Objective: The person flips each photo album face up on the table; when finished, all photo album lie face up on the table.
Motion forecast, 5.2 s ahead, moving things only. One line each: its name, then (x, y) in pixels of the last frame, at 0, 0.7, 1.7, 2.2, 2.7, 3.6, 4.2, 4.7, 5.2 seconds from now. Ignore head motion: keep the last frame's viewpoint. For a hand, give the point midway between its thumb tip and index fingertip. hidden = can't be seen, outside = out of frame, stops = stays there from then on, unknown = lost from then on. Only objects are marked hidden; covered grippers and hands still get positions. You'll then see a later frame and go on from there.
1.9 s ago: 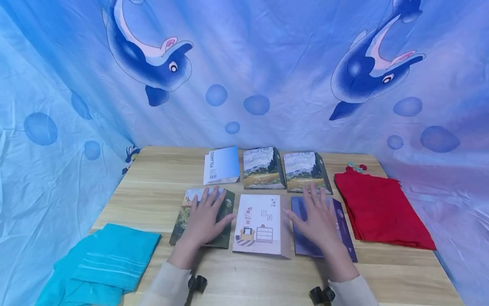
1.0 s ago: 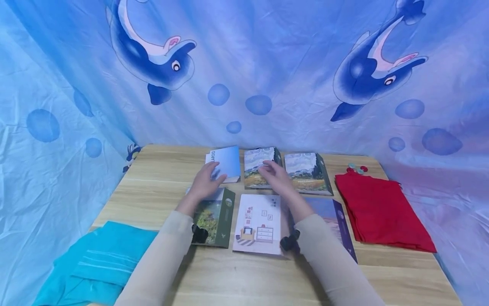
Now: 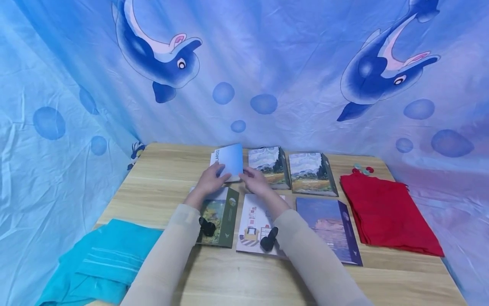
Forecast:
blue Polaroid photo album: (228, 162) (238, 159) (221, 159) (222, 166) stops
left hand: (222, 169) (229, 165) (207, 159) (200, 166) (204, 160) (239, 164) (251, 170) (263, 166) (267, 162)
right hand: (235, 169) (239, 161) (226, 173) (225, 172) (241, 166) (280, 162) (278, 166) (283, 161) (278, 158)

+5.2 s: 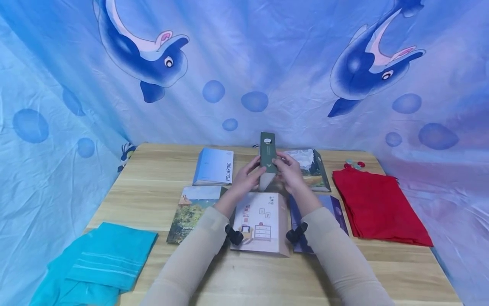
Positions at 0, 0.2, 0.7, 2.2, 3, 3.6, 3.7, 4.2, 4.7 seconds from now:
wheat field painting photo album: (267, 160) (266, 160) (256, 161) (258, 167) stops
wheat field painting photo album: (306, 170) (306, 170) (306, 170) (306, 170) (306, 170) (304, 169) (304, 169) (307, 165) (312, 161)
left hand: (259, 160) (256, 160) (243, 158) (239, 161) (277, 165) (292, 171) (292, 171) (295, 171) (307, 161)
right hand: (270, 156) (267, 156) (264, 169) (274, 166) (317, 160) (321, 169) (321, 169) (322, 163) (320, 156)

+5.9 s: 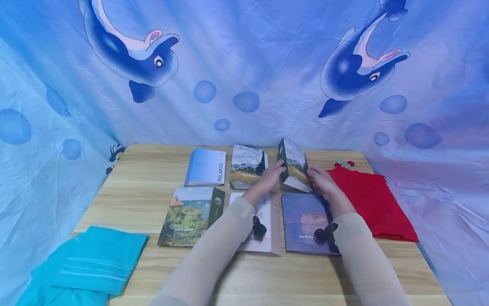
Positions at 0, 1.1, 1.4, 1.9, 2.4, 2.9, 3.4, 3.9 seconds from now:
green garden painting photo album: (192, 217) (192, 217) (192, 217) (192, 217) (192, 217) (194, 217) (197, 215) (211, 211)
left hand: (281, 163) (253, 169) (245, 176) (217, 183) (186, 194) (172, 201) (177, 205) (200, 203)
right hand: (306, 170) (294, 173) (279, 179) (257, 187) (232, 201) (215, 215) (217, 213) (217, 209)

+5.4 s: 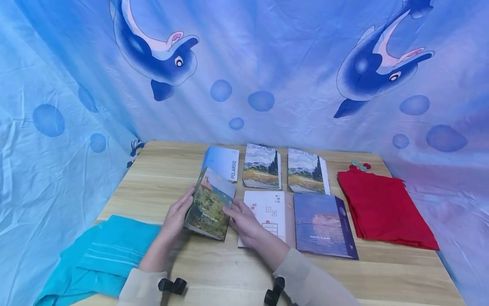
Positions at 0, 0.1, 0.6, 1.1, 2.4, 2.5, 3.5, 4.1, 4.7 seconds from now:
pink illustrated photo album: (265, 220) (265, 220) (265, 220) (265, 220) (261, 220) (258, 219) (275, 214) (269, 212) (258, 211)
left hand: (188, 193) (188, 194) (187, 197) (186, 196) (246, 207) (244, 206) (264, 208) (260, 204) (241, 200)
right hand: (221, 204) (223, 204) (223, 203) (231, 201) (281, 202) (280, 203) (288, 199) (276, 197) (267, 208)

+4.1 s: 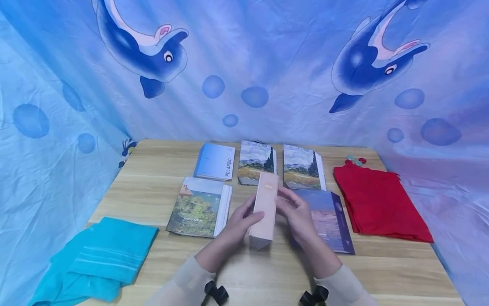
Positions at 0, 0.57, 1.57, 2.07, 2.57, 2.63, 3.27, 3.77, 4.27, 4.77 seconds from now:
pink illustrated photo album: (264, 211) (254, 210) (252, 214) stops
purple painting photo album: (321, 220) (321, 220) (321, 220) (321, 220) (319, 221) (317, 221) (313, 220) (321, 219) (312, 216) (307, 215)
left hand: (255, 202) (236, 199) (235, 195) (265, 202) (289, 216) (291, 217) (293, 218) (302, 219) (306, 213) (298, 211)
right hand: (272, 195) (262, 206) (280, 199) (318, 197) (334, 203) (334, 203) (333, 209) (338, 202) (322, 199) (309, 207)

